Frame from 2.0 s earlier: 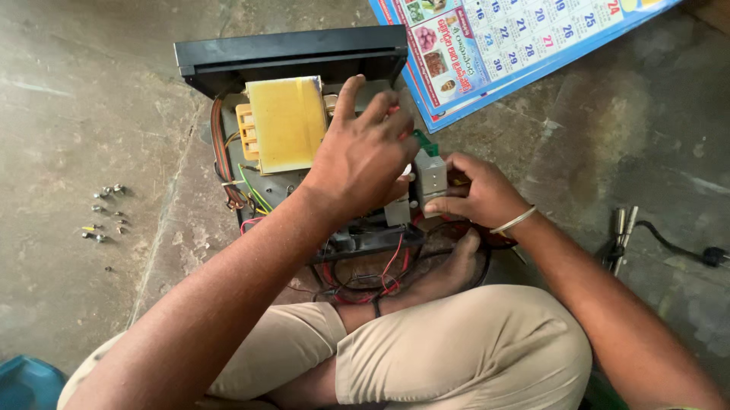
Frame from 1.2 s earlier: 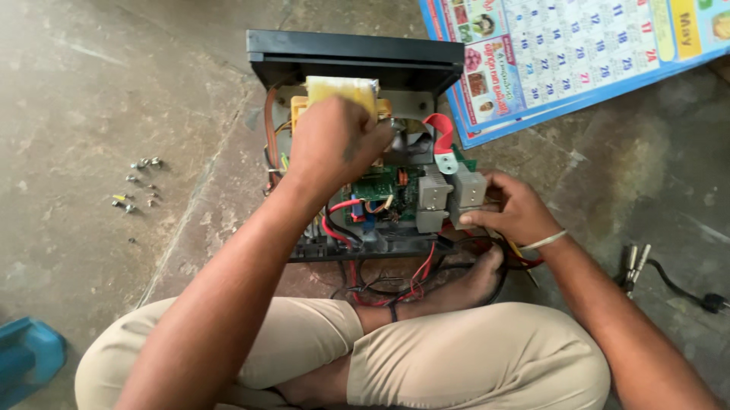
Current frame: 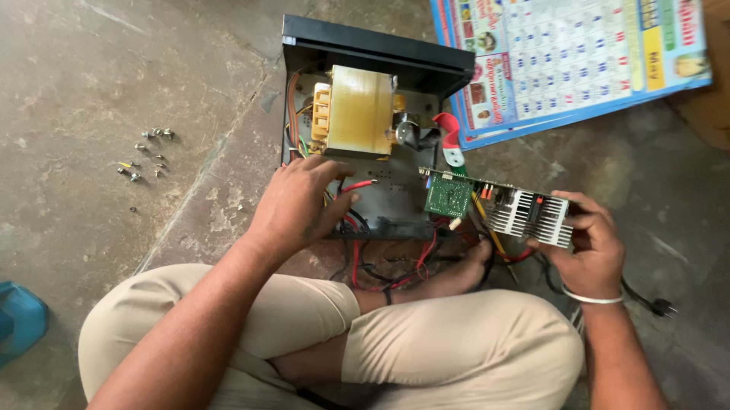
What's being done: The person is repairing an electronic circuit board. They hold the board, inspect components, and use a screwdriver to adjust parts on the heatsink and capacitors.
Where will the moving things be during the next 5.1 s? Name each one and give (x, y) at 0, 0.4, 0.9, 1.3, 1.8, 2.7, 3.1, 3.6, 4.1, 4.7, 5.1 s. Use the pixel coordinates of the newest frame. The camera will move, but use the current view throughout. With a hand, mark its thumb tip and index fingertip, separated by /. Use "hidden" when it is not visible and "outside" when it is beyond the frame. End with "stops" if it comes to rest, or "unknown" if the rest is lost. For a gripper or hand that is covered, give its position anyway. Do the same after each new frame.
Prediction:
green circuit board with silver heatsinks: (493, 207) (491, 257) (410, 260) (413, 260) (428, 262) (459, 254) (464, 242) (369, 286) (348, 279) (383, 270) (367, 265)
left hand: (352, 199)/(349, 173) (363, 275)/(355, 211) (274, 228)/(325, 198) (274, 264)/(371, 255) (284, 293)/(392, 267) (394, 298)/(403, 291) outside (282, 376)/(333, 269) (277, 314)/(372, 219) (319, 284)/(403, 253) (281, 268)/(401, 219)
right hand: (530, 238)/(560, 223) (544, 299)/(573, 298) (499, 291)/(505, 253) (519, 262)/(494, 248) (537, 293)/(523, 269) (559, 327)/(558, 284) (572, 296)/(530, 264) (467, 315)/(438, 278) (449, 318)/(460, 296) (373, 289)/(378, 264) (375, 292)/(380, 269)

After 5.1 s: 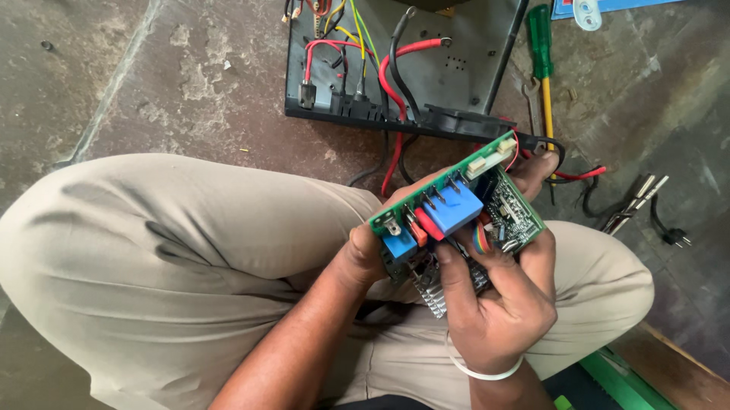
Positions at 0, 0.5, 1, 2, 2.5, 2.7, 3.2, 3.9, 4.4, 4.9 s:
green circuit board with silver heatsinks: (456, 219) (451, 221) (452, 228) (438, 202) (434, 205) (435, 207) (437, 209) (439, 208) stops
left hand: (360, 235)/(509, 153) (364, 233)/(497, 149) (358, 253)/(506, 151) (348, 184)/(437, 150) (346, 171)/(434, 141) (346, 167)/(433, 139) (350, 166)/(433, 141) stops
right hand: (444, 247)/(463, 222) (436, 247)/(452, 231) (435, 250)/(455, 236) (455, 244)/(459, 230) (465, 249)/(472, 231) (489, 257)/(489, 246) (521, 270)/(510, 262) (518, 258)/(508, 252) (544, 252)/(531, 239) (533, 255)/(525, 242)

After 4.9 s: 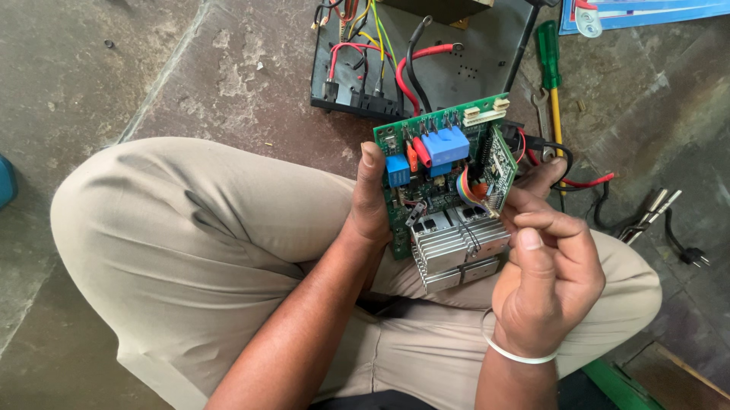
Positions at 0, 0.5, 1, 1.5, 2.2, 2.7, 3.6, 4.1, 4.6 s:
green circuit board with silver heatsinks: (445, 192) (445, 192) (444, 190) (444, 188) (465, 195) (472, 205) (476, 218) (448, 197) (419, 235)
left hand: (362, 149)/(439, 132) (362, 151)/(438, 133) (361, 147)/(437, 130) (361, 138)/(442, 125) (386, 156)/(477, 142) (414, 179)/(462, 137) (425, 209)/(469, 142) (381, 150)/(469, 135) (323, 127)/(462, 121)
right hand: (529, 233)/(522, 222) (527, 234)/(521, 225) (521, 230)/(515, 222) (502, 232)/(498, 227) (485, 237)/(491, 217) (436, 235)/(454, 227) (680, 223)/(627, 204) (553, 205)/(541, 179) outside/(482, 297)

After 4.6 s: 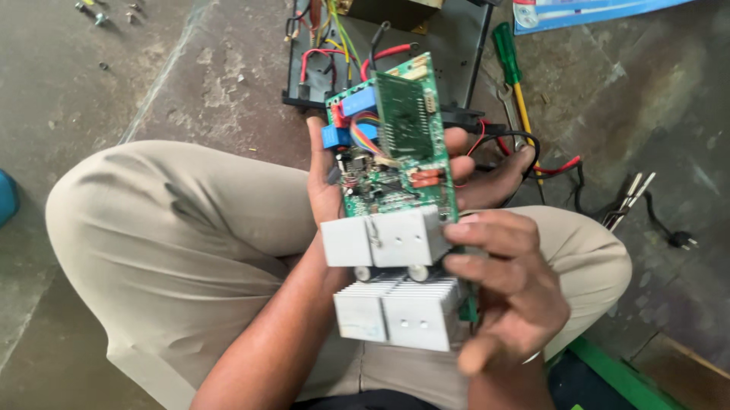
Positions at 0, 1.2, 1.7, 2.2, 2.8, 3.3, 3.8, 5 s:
green circuit board with silver heatsinks: (394, 205) (380, 188) (382, 202) (355, 158) (338, 139) (363, 138) (461, 121) (478, 93)
left hand: (303, 119)/(428, 105) (301, 111)/(361, 93) (297, 108)/(363, 88) (204, 138)/(354, 55) (226, 130)/(298, 60) (254, 129)/(321, 60) (389, 132)/(371, 75) (400, 139)/(374, 87)
right hand: (456, 360)/(454, 256) (403, 291)/(450, 211) (403, 298)/(440, 227) (432, 239)/(460, 185) (404, 245)/(468, 122) (424, 227)/(480, 120) (586, 201)/(537, 121) (588, 151)/(510, 138)

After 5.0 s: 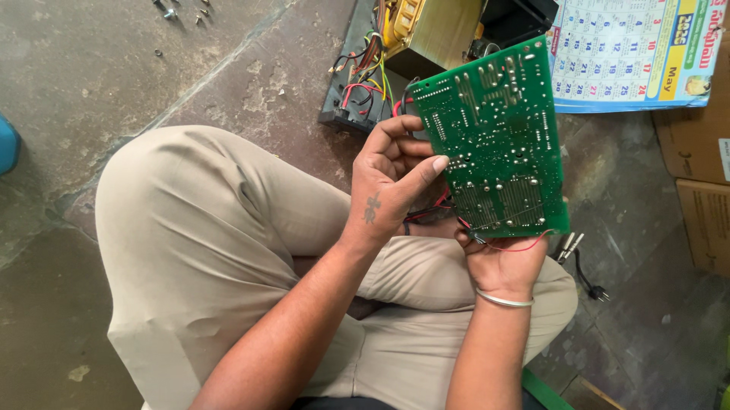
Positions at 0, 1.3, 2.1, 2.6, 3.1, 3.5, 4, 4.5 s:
green circuit board with silver heatsinks: (493, 142) (470, 177) (469, 166) (484, 169) (488, 192) (469, 244) (469, 256) (473, 171)
left hand: (441, 161)/(423, 120) (444, 187)/(430, 114) (460, 183)/(410, 108) (465, 175)/(423, 125) (455, 203)/(448, 132) (426, 180)/(478, 164) (410, 207)/(452, 183) (451, 186)/(443, 136)
right hand: (556, 201)/(502, 183) (547, 265)/(536, 191) (546, 211)/(504, 173) (538, 198)/(502, 162) (568, 250)/(555, 185) (558, 311)/(591, 247) (565, 315)/(589, 254) (552, 215)/(504, 167)

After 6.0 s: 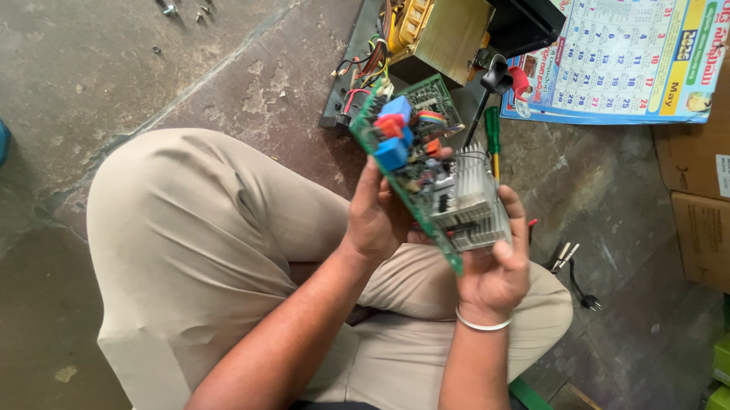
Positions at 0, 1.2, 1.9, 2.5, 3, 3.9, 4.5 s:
green circuit board with silver heatsinks: (433, 171) (350, 134) (343, 137) (343, 139) (346, 137) (372, 132) (377, 146)
left hand: (373, 147)/(426, 125) (304, 111)/(393, 88) (291, 106)/(349, 74) (290, 110)/(337, 95) (285, 105)/(338, 68) (301, 133)/(355, 87) (306, 136)/(365, 101)
right hand: (504, 245)/(504, 187) (400, 228)/(417, 191) (444, 235)/(453, 213) (422, 236)/(438, 222) (444, 245)/(454, 231) (428, 245)/(442, 238) (432, 241)/(440, 235)

